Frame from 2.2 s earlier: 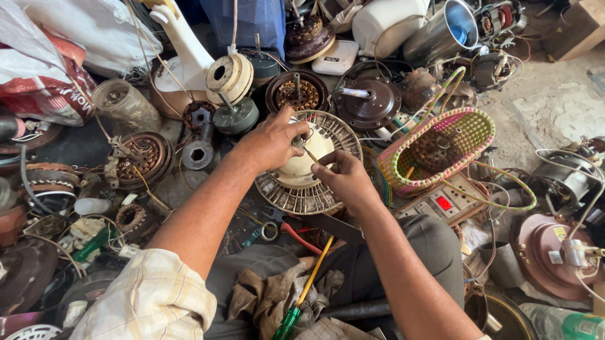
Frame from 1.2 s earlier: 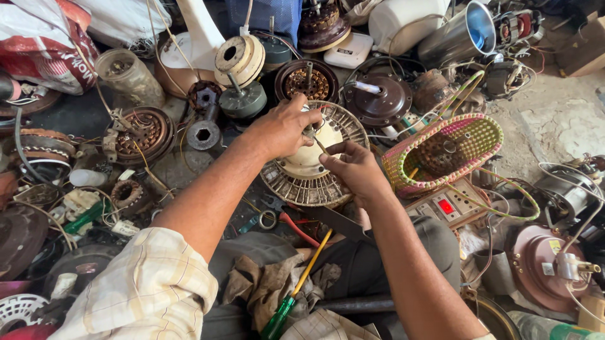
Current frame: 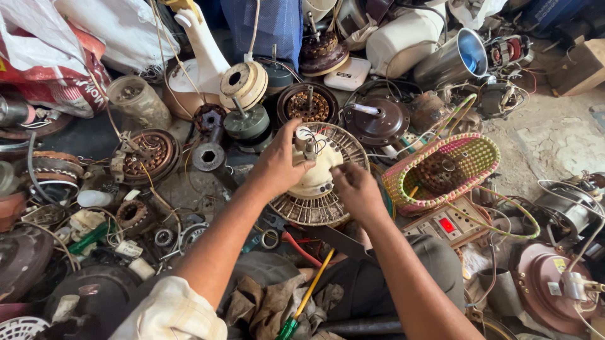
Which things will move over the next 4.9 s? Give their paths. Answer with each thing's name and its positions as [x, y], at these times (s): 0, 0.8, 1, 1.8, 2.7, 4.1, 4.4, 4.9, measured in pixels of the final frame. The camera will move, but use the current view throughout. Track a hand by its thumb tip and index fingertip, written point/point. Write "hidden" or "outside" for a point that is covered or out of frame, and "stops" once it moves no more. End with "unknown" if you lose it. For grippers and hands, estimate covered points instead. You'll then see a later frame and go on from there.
small yellow tester screwdriver: hidden [334, 137] [332, 139] [329, 141] [340, 164] [337, 173] [340, 172] [340, 163]
left hand: [313, 165]/[300, 119] [314, 166]/[303, 123] [312, 165]/[308, 119] [312, 156]/[317, 113] [307, 186]/[306, 176] [305, 180]/[303, 172] [305, 180]/[309, 174] [304, 177]/[296, 174]
right hand: [332, 172]/[334, 176] [316, 147]/[324, 140] [315, 153]/[322, 142] [305, 146]/[311, 146] [334, 169]/[340, 169] [320, 177]/[322, 173] [317, 178]/[320, 172] [316, 174]/[320, 165]

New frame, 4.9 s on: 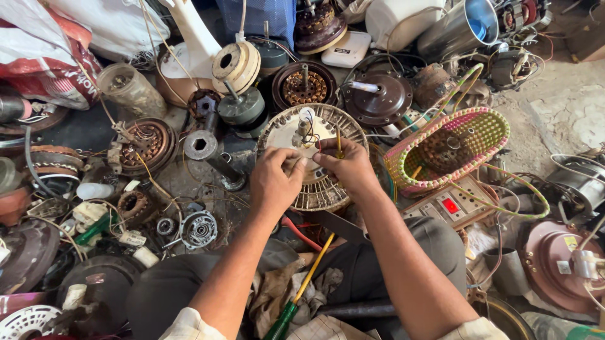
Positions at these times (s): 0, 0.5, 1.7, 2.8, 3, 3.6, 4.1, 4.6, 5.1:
small yellow tester screwdriver: [339, 144] [338, 144] [341, 145] [340, 139] [339, 135] [338, 137] [318, 173] stops
left hand: [302, 160]/[294, 158] [306, 158]/[299, 158] [298, 158]/[294, 136] [305, 163]/[298, 138] [302, 150]/[304, 115] [295, 152]/[324, 127] stops
right hand: [315, 157]/[318, 147] [313, 156]/[319, 150] [315, 142]/[327, 131] [314, 136]/[320, 129] [311, 136]/[317, 128] [320, 142]/[328, 128] [315, 177]/[319, 163] stops

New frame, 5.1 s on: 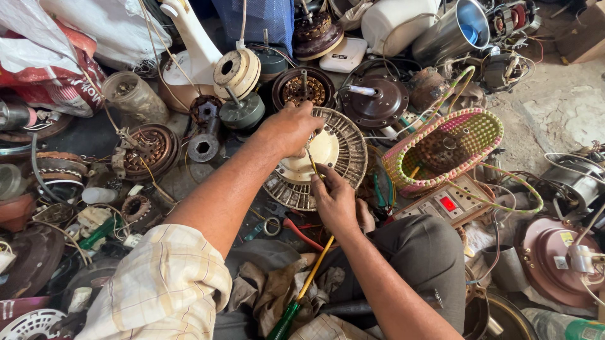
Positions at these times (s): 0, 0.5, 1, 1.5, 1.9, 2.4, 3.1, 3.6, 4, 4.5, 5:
small yellow tester screwdriver: [318, 173] [322, 178] [323, 177] [327, 182] [328, 179] [324, 170] [325, 167] [325, 168] [333, 178] [393, 215] [358, 230]
left hand: [301, 160]/[322, 127] [300, 157]/[323, 126] [301, 154]/[321, 128] [302, 152]/[322, 128] [301, 153]/[323, 126] [304, 150]/[325, 123] [300, 144]/[322, 122] [302, 149]/[319, 124] [301, 150]/[328, 118] [272, 222]/[266, 206] [235, 190]/[228, 193]
right hand: [314, 177]/[315, 166] [320, 165]/[317, 167] [320, 163]/[317, 168] [321, 160]/[319, 167] [324, 161]/[318, 168] [317, 172]/[324, 162] [325, 162]/[323, 167] [318, 171]/[326, 165] [329, 158]/[320, 167] [393, 198]/[382, 200] [361, 231]/[358, 238]

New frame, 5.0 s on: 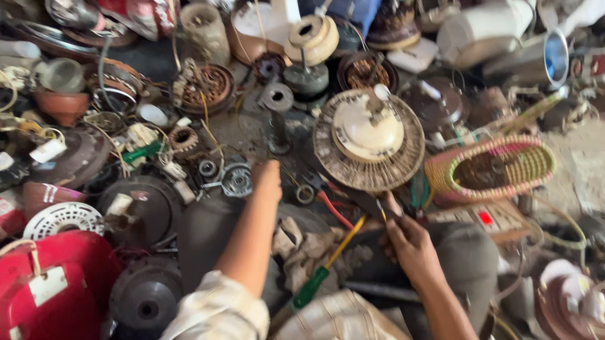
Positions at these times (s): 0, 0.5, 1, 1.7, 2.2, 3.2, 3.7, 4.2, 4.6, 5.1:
small yellow tester screwdriver: [387, 222] [385, 230] [388, 233] [386, 234] [380, 233] [381, 181] [407, 197] [378, 206] hidden hidden
yellow test lead wires: hidden [217, 121] [217, 121] [186, 116] [192, 113] [306, 196] [332, 199] [349, 217] [242, 170] [273, 162]
left hand: [277, 152]/[267, 153] [269, 138]/[255, 144] [267, 149]/[251, 157] [225, 129]/[194, 126] [219, 107]/[215, 115] [299, 197]/[301, 194] [325, 204]/[324, 200] [326, 220]/[327, 214] [202, 166]/[213, 173] [227, 171]/[226, 176]
right hand: [390, 224]/[384, 230] [386, 230]/[380, 224] [391, 238]/[385, 231] [385, 229]/[380, 224] [378, 224]/[375, 222] [357, 176]/[354, 174] [395, 186]/[381, 191] [355, 203]/[362, 218] [514, 224]/[509, 216] [490, 235]/[489, 232]

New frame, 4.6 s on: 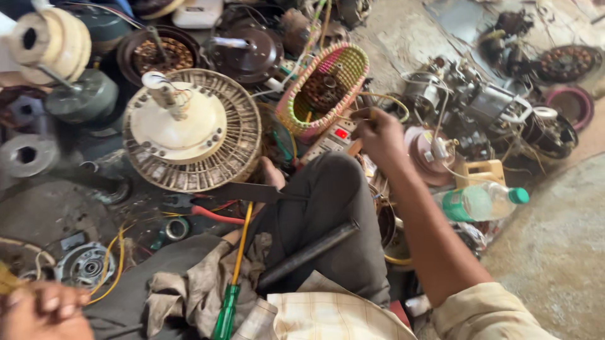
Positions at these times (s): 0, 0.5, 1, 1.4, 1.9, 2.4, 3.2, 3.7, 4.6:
small yellow tester screwdriver: hidden hidden hidden hidden hidden hidden hidden [259, 190] [232, 286]
long screwdriver with green handle and yellow shaft: [236, 274] [236, 274] [236, 274] [236, 274] [236, 274] [236, 274] [236, 274] [236, 274] [231, 247]
yellow test lead wires: [14, 283] [33, 258] [81, 250] [103, 258] [104, 262] [110, 232] [109, 176] [111, 183] [123, 180]
left hand: [3, 287]/[29, 283] [44, 270]/[47, 276] [83, 266]/[87, 269] [98, 276]/[103, 275] [102, 281]/[105, 276] [107, 252]/[113, 245] [103, 190]/[108, 196] [103, 190]/[108, 205] [113, 188]/[117, 205]
right hand: [361, 123]/[355, 119] [350, 145]/[349, 141] [271, 167]/[268, 151] [308, 152]/[308, 149] [331, 157]/[328, 152] [314, 155]/[305, 144] [283, 168]/[277, 151] [258, 207]/[242, 184] [231, 278]/[215, 253]

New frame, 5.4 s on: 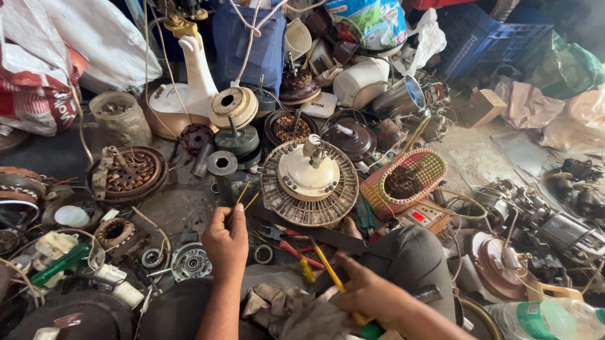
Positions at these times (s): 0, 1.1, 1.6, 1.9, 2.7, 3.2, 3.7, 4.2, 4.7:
cream ceiling fan motor with ribbed rim: [309, 181] [309, 181] [309, 181] [309, 181] [309, 181] [309, 181] [309, 181] [308, 182] [318, 192]
long screwdriver with green handle and yellow shaft: [340, 288] [408, 159] [398, 133] [396, 134] [396, 132] [384, 133] [373, 136] [372, 160] [411, 181]
yellow test lead wires: [243, 201] [241, 208] [241, 210] [242, 210] [245, 210] [246, 210] [247, 212] [256, 209] [301, 189]
left hand: [239, 205]/[235, 216] [236, 215]/[234, 220] [236, 216]/[234, 220] [237, 217]/[236, 220] [240, 217]/[236, 221] [240, 216]/[236, 219] [242, 216]/[239, 223] [253, 210]/[245, 221] [291, 190]/[280, 195]
right hand: [337, 303]/[337, 260] [391, 165]/[377, 155] [390, 146]/[372, 136] [382, 144]/[374, 134] [388, 143]/[372, 137] [378, 144]/[361, 137] [353, 156]/[348, 145] [334, 167]/[338, 165] [370, 186]/[385, 184]

